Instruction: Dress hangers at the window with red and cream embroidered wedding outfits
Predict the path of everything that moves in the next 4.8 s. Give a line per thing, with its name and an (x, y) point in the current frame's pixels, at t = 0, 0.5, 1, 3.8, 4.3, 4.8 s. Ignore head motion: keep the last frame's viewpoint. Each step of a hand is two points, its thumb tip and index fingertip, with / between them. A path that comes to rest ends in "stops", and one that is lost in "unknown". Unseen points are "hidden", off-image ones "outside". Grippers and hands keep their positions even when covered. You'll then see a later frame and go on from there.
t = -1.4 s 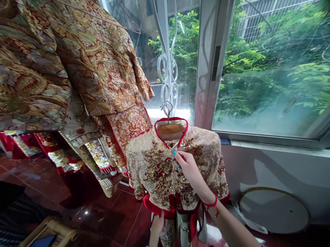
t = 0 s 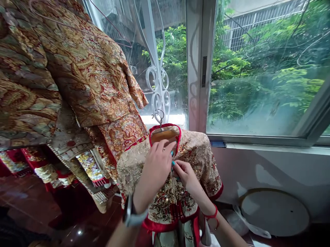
left hand: (169, 156)/(174, 156) (169, 174)/(170, 170) (128, 164)/(112, 160) unknown
right hand: (171, 162)/(175, 173) (169, 158)/(173, 167) (189, 139)/(191, 130) (197, 185)/(196, 192) unknown

